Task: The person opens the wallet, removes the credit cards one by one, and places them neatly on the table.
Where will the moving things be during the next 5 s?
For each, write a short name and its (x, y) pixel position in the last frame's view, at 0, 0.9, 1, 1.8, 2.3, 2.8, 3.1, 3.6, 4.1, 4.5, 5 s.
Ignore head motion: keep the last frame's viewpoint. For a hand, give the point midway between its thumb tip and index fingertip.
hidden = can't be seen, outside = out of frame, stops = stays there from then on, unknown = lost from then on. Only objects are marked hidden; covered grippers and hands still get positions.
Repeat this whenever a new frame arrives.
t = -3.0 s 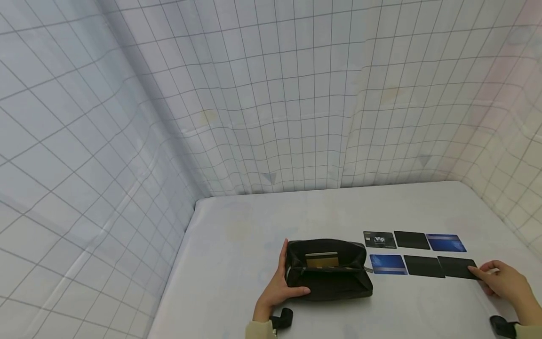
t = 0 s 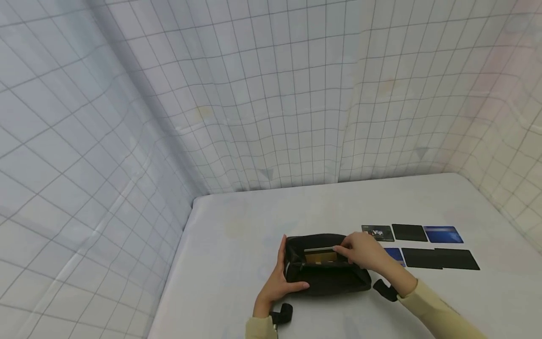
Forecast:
right hand: (327, 251) (323, 256) (322, 256) (314, 255) (312, 252) (310, 256) (309, 257) (306, 256) (307, 256) (311, 251) (315, 248)

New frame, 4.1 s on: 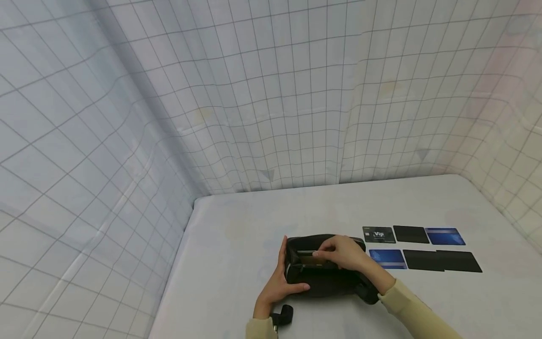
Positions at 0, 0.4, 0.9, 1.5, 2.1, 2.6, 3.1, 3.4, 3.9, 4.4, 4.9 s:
gold card with black stripe: (315, 259) (313, 256) (316, 254) (321, 249) (323, 250) (327, 248) (332, 245) (337, 244) (357, 241) (380, 243) (400, 253)
right hand: (308, 257) (311, 252) (315, 249) (315, 243) (320, 242) (324, 239) (331, 236) (338, 235) (358, 232) (384, 235) (402, 242)

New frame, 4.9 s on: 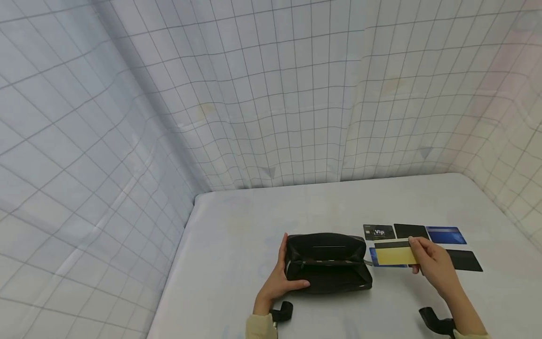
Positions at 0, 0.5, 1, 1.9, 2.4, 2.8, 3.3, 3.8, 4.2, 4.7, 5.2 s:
gold card with black stripe: (395, 252) (400, 269) (399, 281) (400, 285) stops
right hand: (399, 241) (400, 259) (396, 269) (402, 275) (402, 278) (402, 278) (403, 278) (404, 280) (404, 279) (404, 276) (362, 253)

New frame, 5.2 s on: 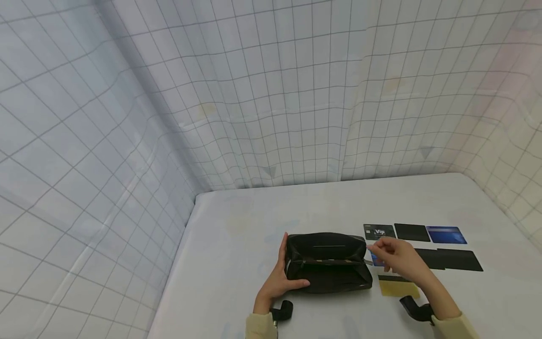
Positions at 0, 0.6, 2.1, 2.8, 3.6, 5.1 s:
right hand: (363, 252) (334, 251) (322, 254) (315, 251) stops

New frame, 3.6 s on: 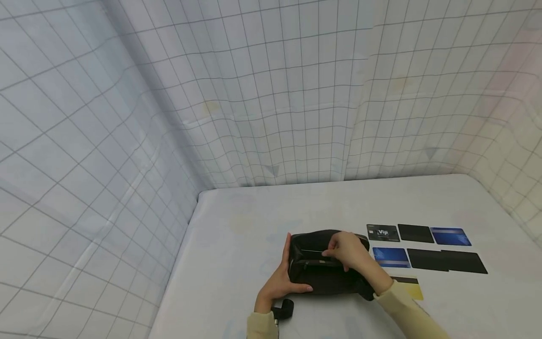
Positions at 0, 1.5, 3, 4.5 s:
plain black card: (318, 255) (318, 255) (324, 252) (331, 249)
left hand: (290, 260) (290, 257) (290, 257) (285, 245)
right hand: (317, 254) (318, 250) (322, 248) (330, 245)

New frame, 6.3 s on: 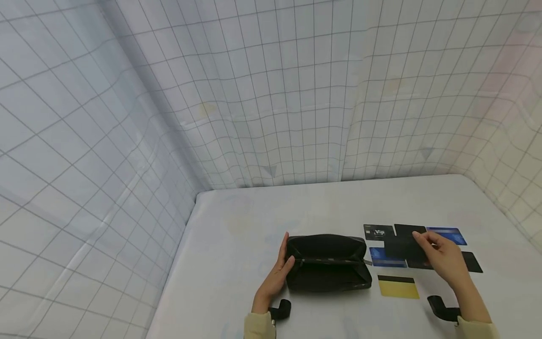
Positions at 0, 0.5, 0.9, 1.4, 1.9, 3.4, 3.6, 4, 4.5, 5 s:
plain black card: (406, 249) (427, 270) (430, 279) (433, 280) stops
right hand: (406, 240) (421, 260) (428, 269) (431, 268) (434, 271) (389, 238) (369, 241) (343, 270) (344, 264) (344, 256)

